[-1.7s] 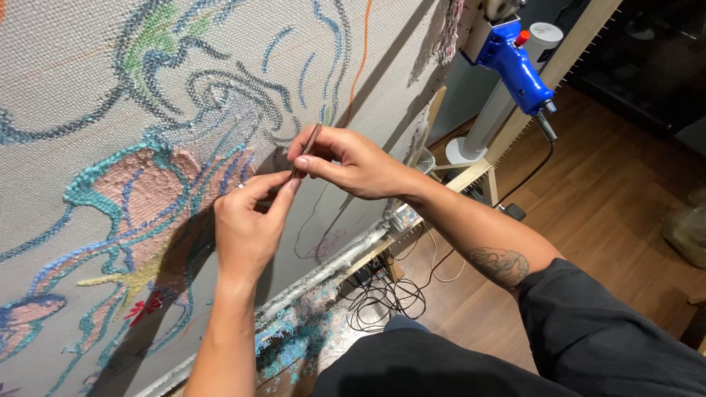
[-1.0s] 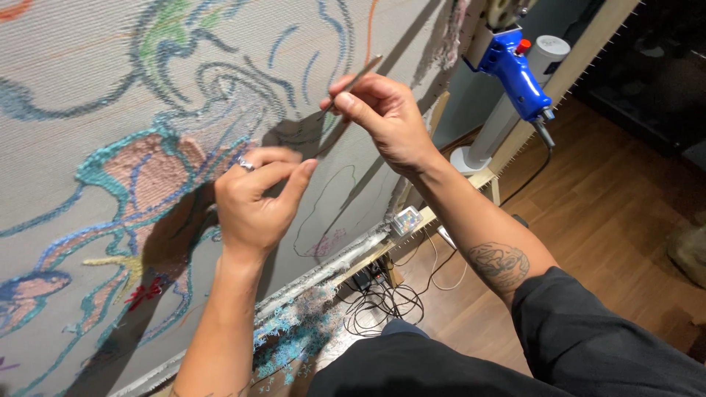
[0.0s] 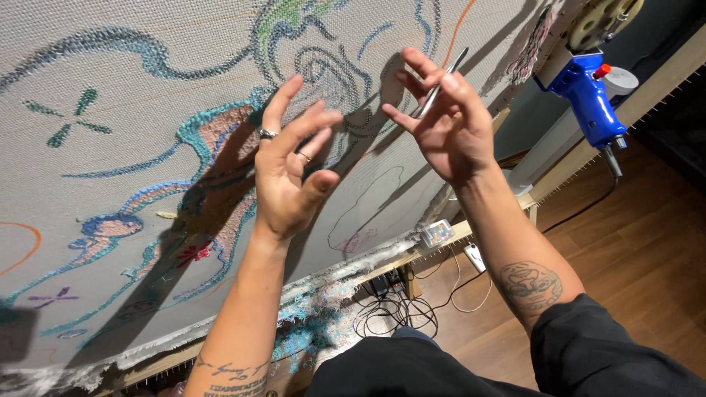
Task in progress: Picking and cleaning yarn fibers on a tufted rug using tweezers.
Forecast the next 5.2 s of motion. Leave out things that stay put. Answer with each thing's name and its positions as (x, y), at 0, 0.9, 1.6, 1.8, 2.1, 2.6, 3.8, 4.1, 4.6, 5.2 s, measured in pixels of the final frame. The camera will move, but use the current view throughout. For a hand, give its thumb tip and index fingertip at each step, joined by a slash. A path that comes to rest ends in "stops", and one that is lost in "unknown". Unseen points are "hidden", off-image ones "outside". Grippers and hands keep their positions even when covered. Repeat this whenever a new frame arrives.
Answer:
metal tweezers: (440, 83) (447, 150) (444, 158) (442, 158) (449, 155) (435, 141) (435, 128) (441, 122) (408, 125) (392, 133)
left hand: (334, 180)/(341, 119) (270, 143)/(314, 173) (333, 156)/(300, 193) (329, 153)/(299, 190) (324, 157)/(294, 187) (325, 160)/(296, 185) (352, 176)/(325, 196) (344, 199)/(294, 200) (353, 145)/(336, 141) (351, 128)/(337, 89)
right hand: (446, 82)/(431, 91) (456, 120)/(441, 100) (455, 124)/(439, 139) (455, 123)/(435, 134) (453, 120)/(446, 151) (438, 113)/(426, 135) (430, 117)/(422, 137) (442, 116)/(429, 124) (403, 126)/(398, 121) (373, 127)/(374, 116)

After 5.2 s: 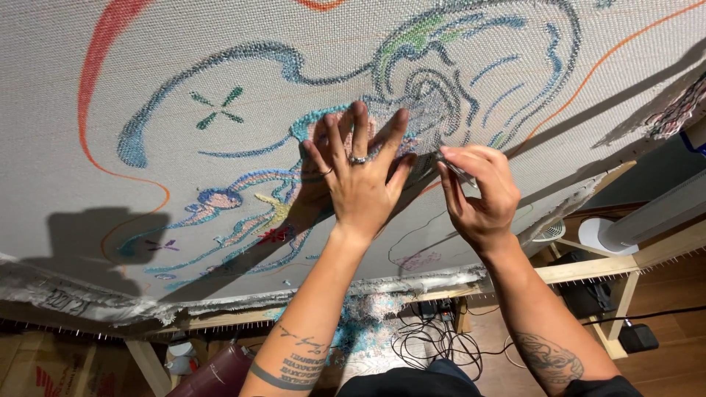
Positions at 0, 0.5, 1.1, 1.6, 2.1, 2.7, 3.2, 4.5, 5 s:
metal tweezers: (459, 171) (438, 160) (440, 162) (438, 157) (437, 156) (437, 159) (461, 162) (454, 160) (434, 155)
right hand: (441, 161)/(444, 152) (422, 150)/(422, 142) (423, 158)/(427, 154) (426, 145)/(427, 146) (421, 146)/(428, 144) (424, 149)/(428, 148) (441, 148)/(447, 148) (443, 143)/(444, 143) (420, 144)/(425, 146)

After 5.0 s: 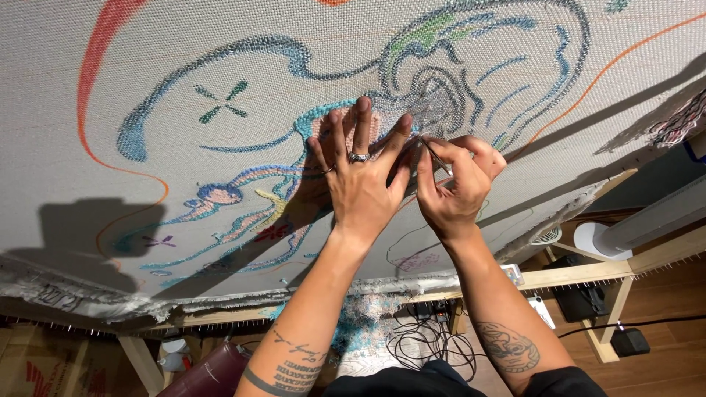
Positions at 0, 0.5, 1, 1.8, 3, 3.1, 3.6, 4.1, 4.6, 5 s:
metal tweezers: (437, 158) (456, 164) (460, 157) (449, 166) (449, 167) (442, 165) (476, 169) (439, 161) (441, 158) (453, 175)
left hand: (409, 164)/(414, 121) (410, 164)/(414, 121) (411, 163)/(415, 121) (408, 162)/(410, 120) (417, 175)/(416, 126) (417, 176)/(416, 126) (413, 170)/(415, 125) stops
right hand: (423, 146)/(429, 149) (441, 152)/(447, 152) (439, 150)/(441, 146) (437, 153)/(443, 154) (431, 158)/(439, 154) (423, 154)/(432, 153) (455, 155)/(462, 155) (426, 147)/(431, 150) (425, 150)/(436, 148) (431, 163)/(438, 160)

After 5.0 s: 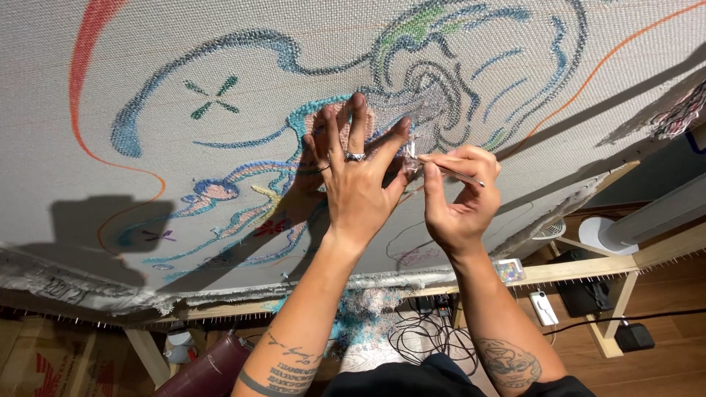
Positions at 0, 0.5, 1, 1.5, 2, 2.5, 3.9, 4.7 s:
metal tweezers: (450, 172) (434, 158) (436, 170) (430, 160) (434, 166) (438, 166) (431, 167) (426, 167)
left hand: (410, 166)/(411, 123) (412, 166)/(411, 134) (407, 165)/(410, 145) (399, 179)/(396, 177) (407, 191)/(391, 183) (409, 192)/(391, 184) (410, 174)/(400, 151) (405, 176)/(407, 128)
right hand: (428, 160)/(435, 157) (419, 145)/(426, 143) (417, 165)/(425, 160) (415, 151)/(423, 150) (416, 156)/(424, 155) (425, 150)/(429, 151) (415, 155)/(422, 156) (408, 150)/(418, 152)

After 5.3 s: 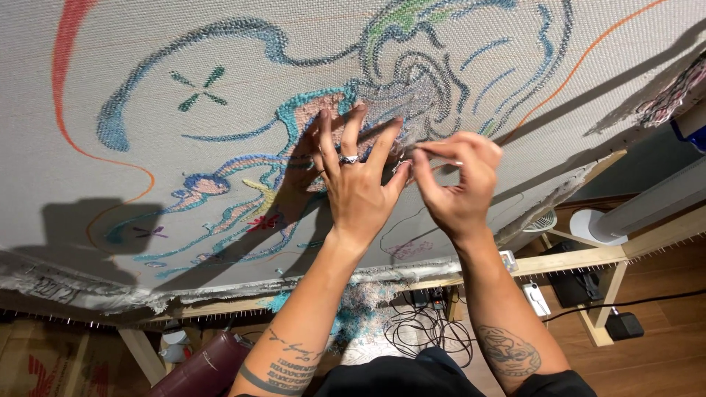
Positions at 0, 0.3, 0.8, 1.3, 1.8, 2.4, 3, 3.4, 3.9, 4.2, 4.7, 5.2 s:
metal tweezers: (436, 156) (427, 160) (418, 153) (424, 165) (442, 159) (414, 157) (411, 156) (433, 161) (428, 160) (416, 157) (457, 159) (442, 158)
left hand: (409, 164)/(403, 123) (401, 155)/(400, 150) (403, 164)/(390, 165) (402, 162)/(386, 169) (408, 161)/(385, 171) (401, 164)/(383, 172) (397, 165)/(384, 171) (409, 164)/(383, 172) (405, 165)/(383, 174) (402, 165)/(382, 174) (407, 164)/(387, 166) (408, 136)/(402, 137)
right hand: (418, 149)/(425, 147) (407, 152)/(414, 148) (407, 142)/(413, 143) (407, 150)/(413, 149) (428, 143)/(433, 146) (404, 140)/(405, 145) (401, 139)/(406, 143) (418, 143)/(423, 147) (415, 139)/(418, 143) (402, 145)/(410, 148) (437, 143)/(443, 144) (426, 145)/(433, 145)

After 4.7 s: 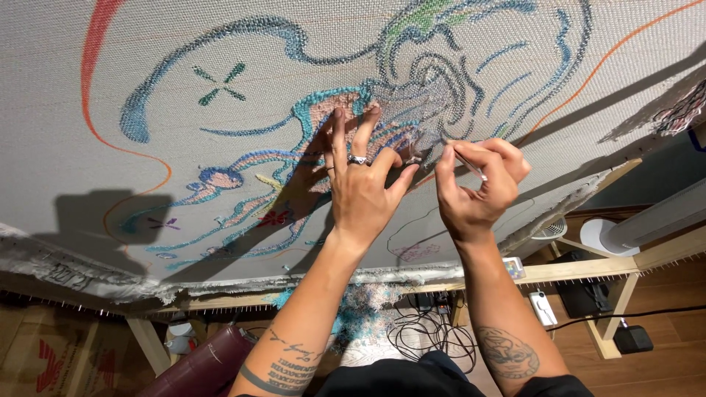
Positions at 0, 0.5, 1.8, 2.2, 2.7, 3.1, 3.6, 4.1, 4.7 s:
metal tweezers: (467, 162) (451, 161) (438, 163) (427, 160) (433, 166) (430, 162) (425, 159) (476, 161) (482, 151)
left hand: (416, 166)/(395, 167) (418, 137)/(412, 139) (406, 156)/(411, 126) (404, 160)/(412, 124) (409, 165)/(414, 126) (407, 165)/(411, 125) (407, 166)/(414, 124) (413, 163)/(414, 125) (426, 145)/(419, 145)
right hand: (447, 145)/(453, 147) (436, 147)/(442, 147) (422, 150)/(430, 151) (415, 143)/(419, 146) (417, 151)/(426, 155) (420, 145)/(423, 149) (412, 146)/(421, 147) (457, 145)/(463, 146) (465, 158)/(468, 154)

